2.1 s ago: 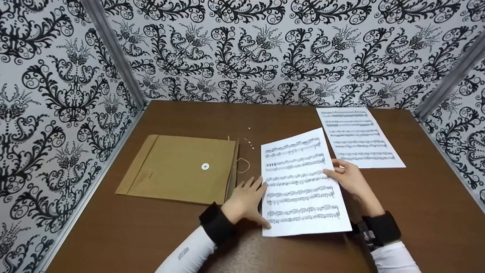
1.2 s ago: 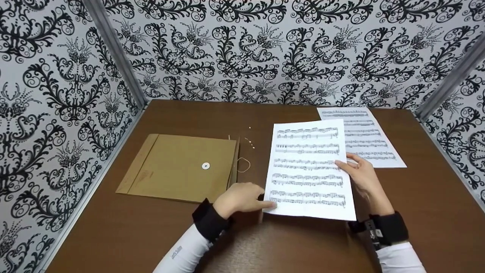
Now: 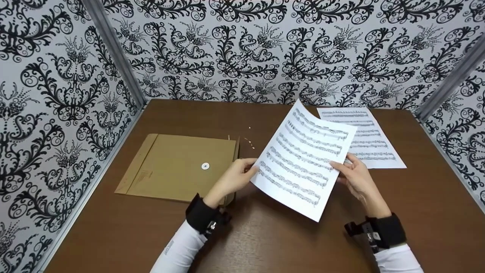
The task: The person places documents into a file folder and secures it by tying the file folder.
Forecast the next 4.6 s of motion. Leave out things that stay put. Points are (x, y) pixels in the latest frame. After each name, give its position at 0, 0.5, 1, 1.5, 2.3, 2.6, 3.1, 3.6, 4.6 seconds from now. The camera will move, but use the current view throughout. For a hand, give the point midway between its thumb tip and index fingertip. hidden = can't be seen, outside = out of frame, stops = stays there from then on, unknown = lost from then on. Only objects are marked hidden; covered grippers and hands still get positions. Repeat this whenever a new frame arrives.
white sheet of music: (304, 159) (299, 158) (294, 164) (286, 168) (281, 174) (283, 172) (288, 161) (290, 153) (278, 153)
left hand: (263, 166) (256, 160) (246, 163) (239, 165) (236, 168) (236, 164) (238, 157) (248, 157) (243, 150)

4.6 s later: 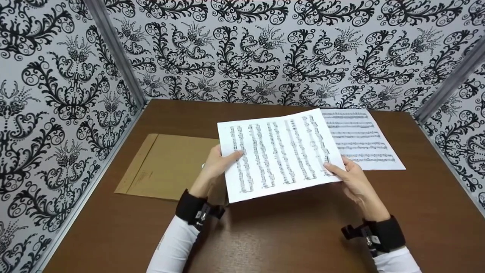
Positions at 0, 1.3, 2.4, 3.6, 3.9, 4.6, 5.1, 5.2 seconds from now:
white sheet of music: (279, 154) (282, 174) (282, 176) (280, 163) (281, 164) (282, 169) stops
left hand: (244, 151) (248, 161) (249, 162) (231, 165) (237, 173) stops
right hand: (325, 163) (324, 168) (315, 175) (314, 164) stops

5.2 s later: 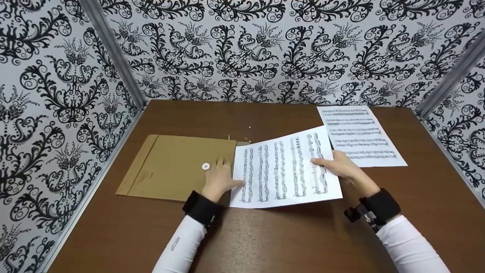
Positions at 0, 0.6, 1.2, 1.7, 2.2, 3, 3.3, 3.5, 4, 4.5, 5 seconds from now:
right hand: (312, 162) (312, 162) (310, 162) (311, 163) (311, 162) (312, 165) (312, 167) (312, 168) (310, 171) stops

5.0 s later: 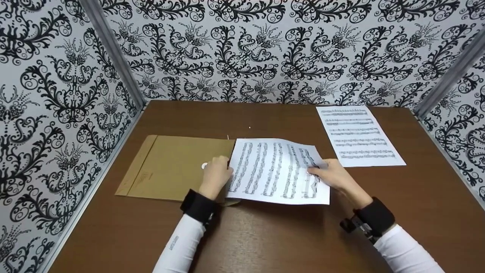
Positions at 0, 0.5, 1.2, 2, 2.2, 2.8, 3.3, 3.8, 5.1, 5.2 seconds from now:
white sheet of music: (276, 170) (276, 167) (272, 162) (270, 161) (269, 161) (268, 164) (257, 167) (244, 169) (250, 169) (249, 169)
right hand: (309, 171) (306, 167) (302, 163) (299, 161) (299, 162) (296, 164) (289, 165) (277, 167) (257, 165) (256, 165)

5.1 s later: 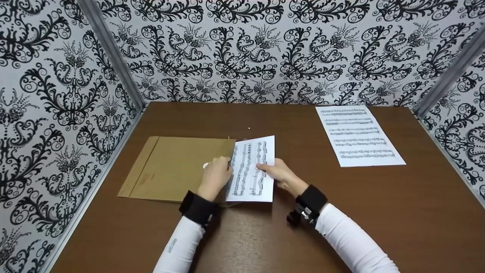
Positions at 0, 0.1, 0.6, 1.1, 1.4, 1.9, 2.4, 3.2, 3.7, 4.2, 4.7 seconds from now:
right hand: (257, 166) (256, 166) (253, 166) (253, 165) (256, 165) (265, 169) (265, 174) (255, 174) (252, 173) stops

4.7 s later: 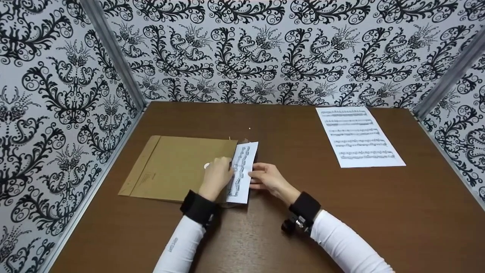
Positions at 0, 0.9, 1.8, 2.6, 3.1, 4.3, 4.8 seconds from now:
white sheet of music: (241, 173) (238, 174) (235, 172) (233, 169) (232, 166) hidden hidden
right hand: (250, 173) (243, 174) (236, 173) (233, 173) stops

